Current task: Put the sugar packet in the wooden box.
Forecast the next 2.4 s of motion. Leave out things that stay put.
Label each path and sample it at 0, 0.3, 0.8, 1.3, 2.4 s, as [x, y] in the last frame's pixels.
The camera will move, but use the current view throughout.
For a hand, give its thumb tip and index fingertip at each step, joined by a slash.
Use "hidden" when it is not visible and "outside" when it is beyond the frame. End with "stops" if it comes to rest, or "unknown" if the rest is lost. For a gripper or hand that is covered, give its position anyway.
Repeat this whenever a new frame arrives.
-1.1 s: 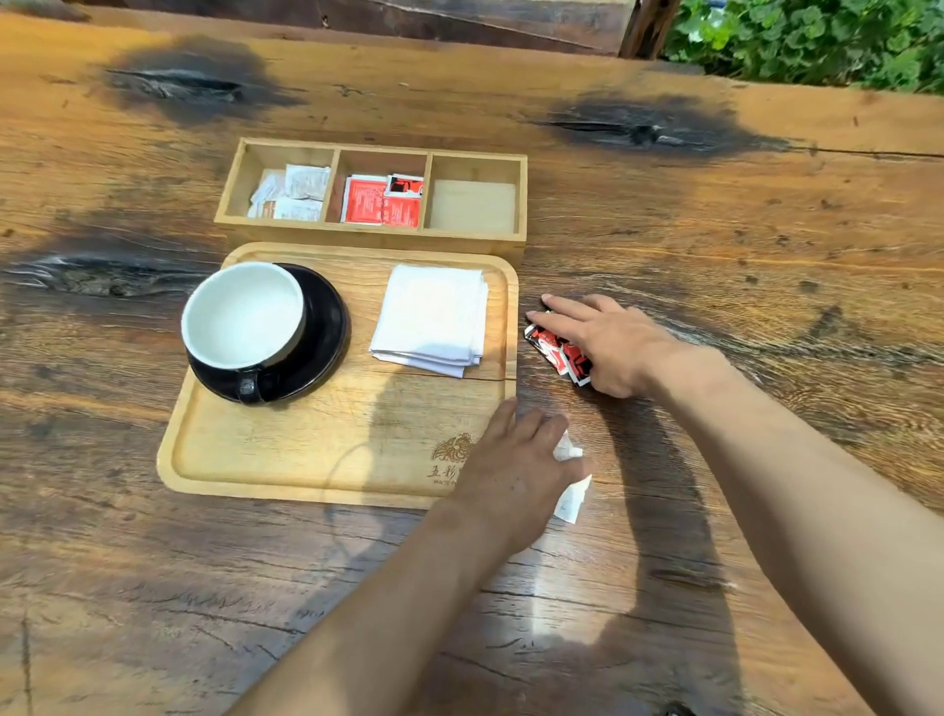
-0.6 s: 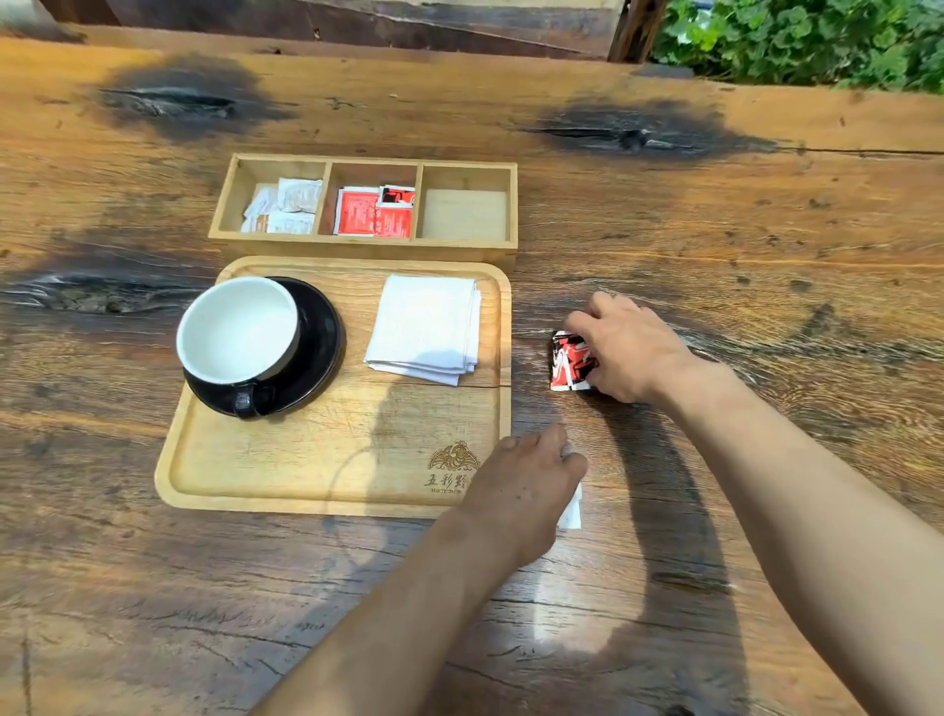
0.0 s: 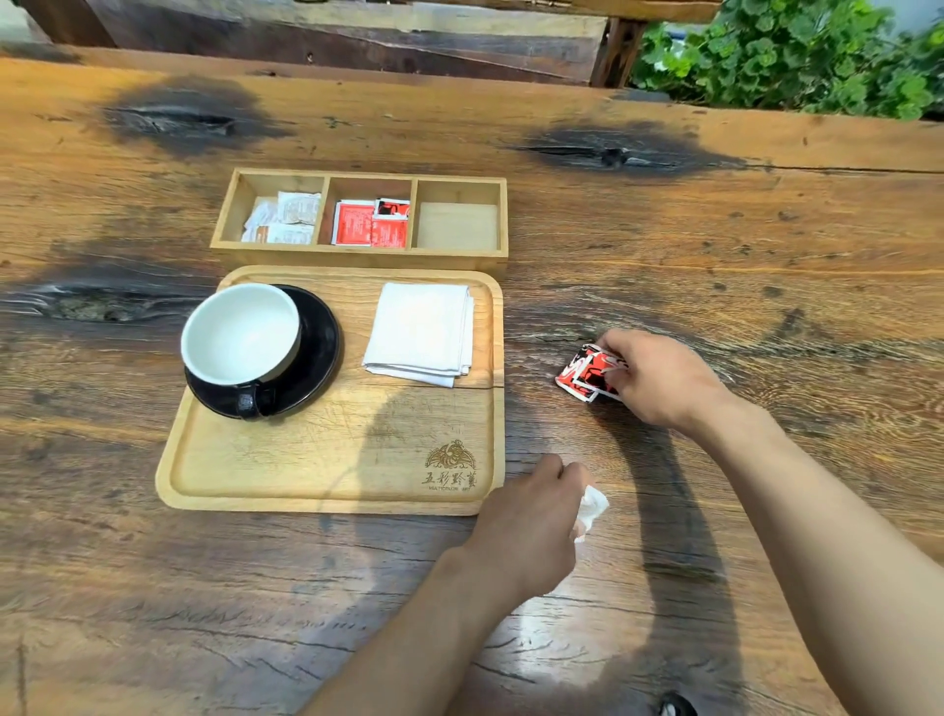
bunch of white and brown sugar packets: [588, 509] [544, 455] [390, 300] [241, 189] [276, 207]
bunch of red and black packets: [587, 372] [587, 347] [480, 248] [374, 184] [352, 215]
left hand: [571, 518]/[582, 478] [531, 439]/[540, 415] [374, 314]/[381, 267] [239, 195]/[232, 162] [258, 205]/[262, 193]
right hand: [609, 367]/[594, 351] [596, 344]/[596, 332] [490, 249]/[491, 231] [378, 181]/[390, 177] [357, 209]/[384, 193]

